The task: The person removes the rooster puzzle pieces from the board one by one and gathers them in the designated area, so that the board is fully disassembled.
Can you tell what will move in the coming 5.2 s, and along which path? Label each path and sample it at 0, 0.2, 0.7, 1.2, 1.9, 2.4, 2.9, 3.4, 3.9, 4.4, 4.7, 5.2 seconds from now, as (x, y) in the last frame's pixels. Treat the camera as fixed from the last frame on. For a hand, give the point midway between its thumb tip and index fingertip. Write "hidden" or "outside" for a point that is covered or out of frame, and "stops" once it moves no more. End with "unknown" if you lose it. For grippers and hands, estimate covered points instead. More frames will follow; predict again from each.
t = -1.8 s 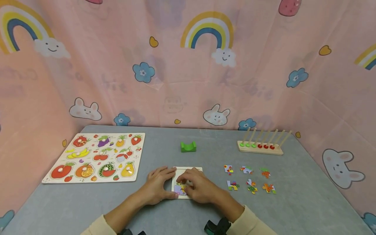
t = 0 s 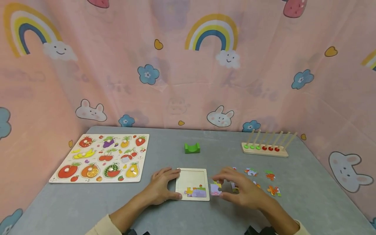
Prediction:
purple and yellow corner puzzle piece: (216, 189) (222, 191) (238, 199) (243, 205) (241, 207) stops
right hand: (220, 186) (226, 189) (242, 196) (248, 203) (245, 204) (254, 189) (239, 178) (213, 177) (199, 181) (197, 187) (197, 191) (201, 190)

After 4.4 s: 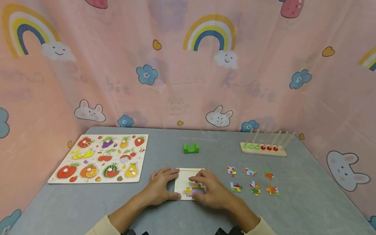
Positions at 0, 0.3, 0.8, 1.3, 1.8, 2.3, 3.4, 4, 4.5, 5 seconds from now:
yellow and lilac tabbed puzzle piece: (189, 192) (189, 192) (190, 192) (190, 191) (191, 192) (194, 188) (227, 185) (251, 191) (264, 200) (261, 203)
right hand: (196, 187) (196, 191) (200, 190) (198, 192) (197, 192) (199, 188) (235, 183) (258, 188) (270, 196) (268, 200)

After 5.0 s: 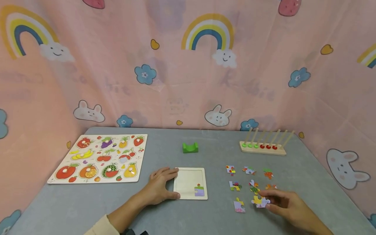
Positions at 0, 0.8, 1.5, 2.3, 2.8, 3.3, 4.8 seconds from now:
right hand: (267, 198) (264, 200) (264, 201) (249, 183) (233, 174) (214, 172) (202, 187)

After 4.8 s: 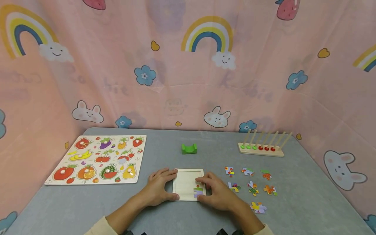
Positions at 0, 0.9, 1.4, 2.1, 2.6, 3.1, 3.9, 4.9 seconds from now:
purple and green corner puzzle piece: (198, 192) (198, 191) (200, 191) (207, 186) (218, 186) (234, 188) (259, 194) hidden
right hand: (201, 188) (202, 190) (203, 189) (210, 184) (221, 184) (237, 185) (261, 191) unknown

